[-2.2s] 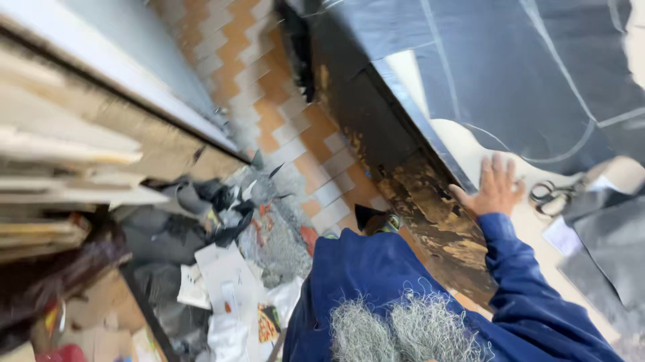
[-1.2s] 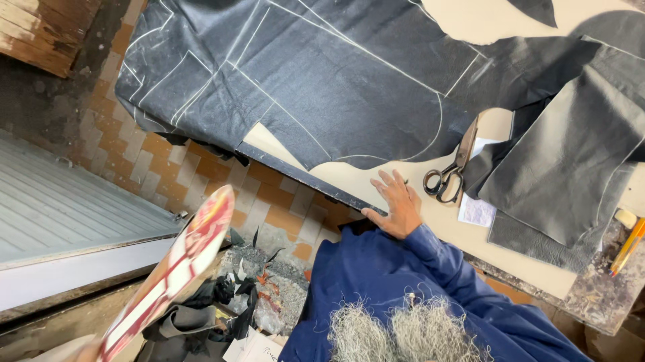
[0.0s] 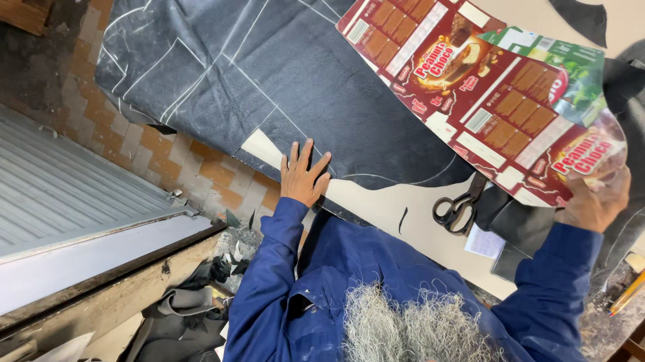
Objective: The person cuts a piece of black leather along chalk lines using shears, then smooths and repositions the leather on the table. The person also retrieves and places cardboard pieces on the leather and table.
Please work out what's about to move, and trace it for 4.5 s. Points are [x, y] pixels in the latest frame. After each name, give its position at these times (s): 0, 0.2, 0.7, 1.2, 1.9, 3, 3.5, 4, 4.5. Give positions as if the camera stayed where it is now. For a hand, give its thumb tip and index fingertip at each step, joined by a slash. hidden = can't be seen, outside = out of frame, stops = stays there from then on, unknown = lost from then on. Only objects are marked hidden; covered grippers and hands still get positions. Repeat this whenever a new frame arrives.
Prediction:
red Peanut Choco cardboard template: [484, 96] [508, 93] [483, 49] [333, 85] [380, 125] [432, 35] stops
left hand: [328, 176]/[329, 154] [334, 188]/[335, 171] [333, 182]/[333, 172] [322, 174]/[314, 158] [266, 126]/[291, 128] [313, 64]/[307, 28] unknown
right hand: [571, 172]/[609, 151] [593, 180]/[631, 163] [527, 141]/[532, 131] [367, 220]/[358, 197] [506, 175]/[504, 160] [416, 165]/[428, 166] [367, 198]/[371, 190] [392, 261]/[397, 259] [371, 330]/[375, 329]

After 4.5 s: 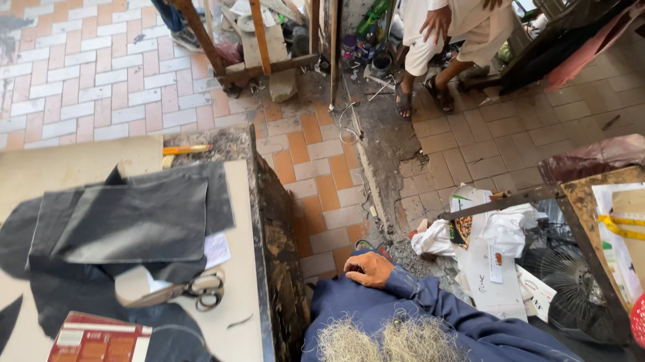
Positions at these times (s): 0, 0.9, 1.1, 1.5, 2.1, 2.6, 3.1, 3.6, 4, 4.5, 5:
left hand: [214, 334]/[185, 336] [270, 156]/[263, 150] [269, 127]/[265, 122] [229, 67]/[230, 64] [210, 3]/outside outside outside outside outside outside outside
right hand: [349, 276]/[348, 271] [333, 160]/[332, 157] [332, 163]/[331, 159] [300, 119]/[294, 116] outside outside outside outside outside outside outside

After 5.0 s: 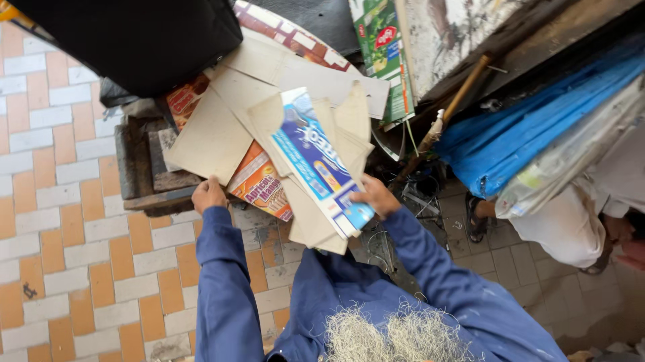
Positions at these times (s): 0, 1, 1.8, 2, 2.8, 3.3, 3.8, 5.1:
bunch of cardboard patterns with blue Oreo piece: [317, 166] [321, 164] [324, 156] [331, 135] [306, 166] [308, 166] [299, 171] [296, 154]
left hand: [212, 169]/[217, 177] [254, 237]/[252, 234] [294, 243]/[294, 225] [254, 199]/[248, 208] [245, 241]/[237, 231] [249, 243]/[252, 237] [279, 240]/[268, 230] [275, 236]/[263, 228]
right hand: [348, 197]/[343, 182] [360, 189]/[356, 179] [352, 187]/[343, 180] [372, 165]/[361, 162] [340, 200]/[338, 197] [359, 187]/[351, 200] [330, 206]/[337, 212] [359, 115]/[359, 126]

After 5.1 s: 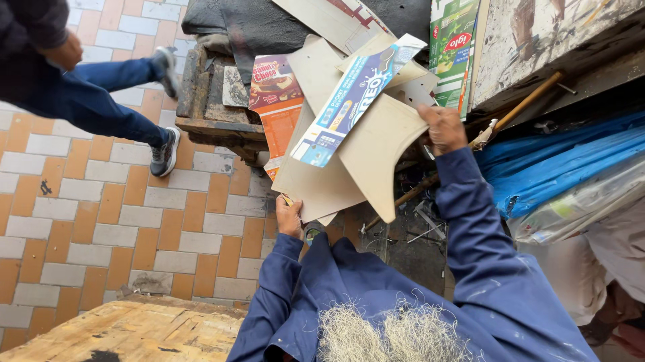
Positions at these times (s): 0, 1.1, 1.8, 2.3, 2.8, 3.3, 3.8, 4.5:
bunch of cardboard patterns with blue Oreo piece: [348, 126] [329, 97] [336, 105] [326, 102] [304, 100] [304, 100] hidden hidden
long curved beige cardboard template: hidden [308, 149] [290, 150] [265, 206] [248, 268] outside outside outside
left hand: [301, 197]/[292, 187] [277, 197]/[284, 199] [233, 206]/[237, 198] [194, 313]/[195, 292] outside outside outside outside
right hand: [419, 106]/[415, 116] [357, 164]/[352, 169] [329, 173]/[315, 169] [306, 161]/[296, 164] [293, 139]/[282, 144] [235, 302]/[218, 296] outside outside

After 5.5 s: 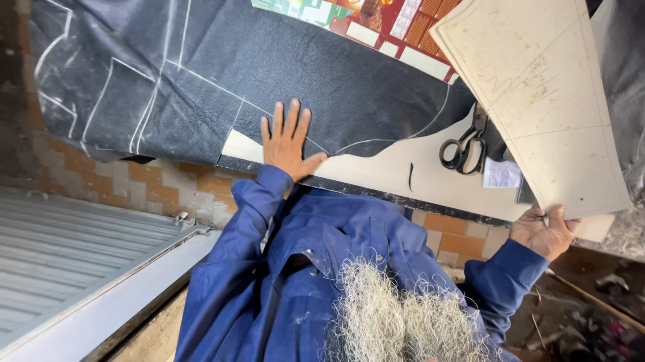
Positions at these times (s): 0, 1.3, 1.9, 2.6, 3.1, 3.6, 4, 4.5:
large black leather sheet with chalk lines: [242, 70] [242, 70] [242, 70] [242, 70] [262, 12] [289, 4] [302, 14] [300, 13]
red Peanut Choco cardboard template: [378, 25] outside [335, 15] outside outside stops
long curved beige cardboard template: [539, 96] [635, 114] [643, 85] hidden hidden hidden hidden hidden
left hand: [326, 156]/[307, 110] outside [241, 77]/[232, 62] [169, 148]/[172, 143] [50, 73]/[36, 67] outside outside outside
right hand: [562, 202]/[588, 196] [589, 234]/[595, 235] [461, 139]/[464, 129] [573, 103]/[596, 98] [467, 133]/[476, 139] [368, 160]/[390, 176] [233, 160]/[219, 144] [225, 160]/[212, 150]

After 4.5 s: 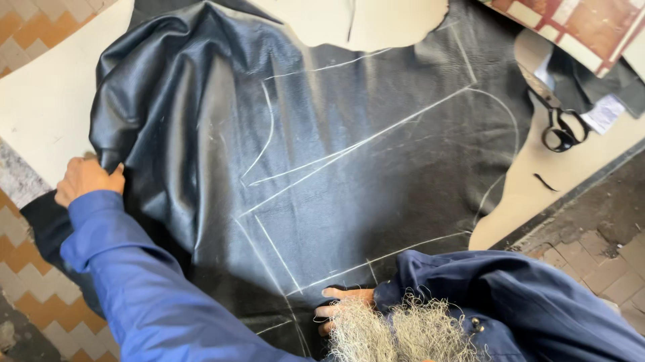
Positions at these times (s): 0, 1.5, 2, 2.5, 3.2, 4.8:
large black leather sheet with chalk lines: [277, 161] hidden [506, 310] [369, 253] [349, 215] [285, 207]
right hand: [354, 318]/[338, 321] [390, 314]/[370, 315] [385, 335]/[374, 335] [410, 304]/[393, 304] [456, 67]/[470, 60] [441, 122]/[444, 81]

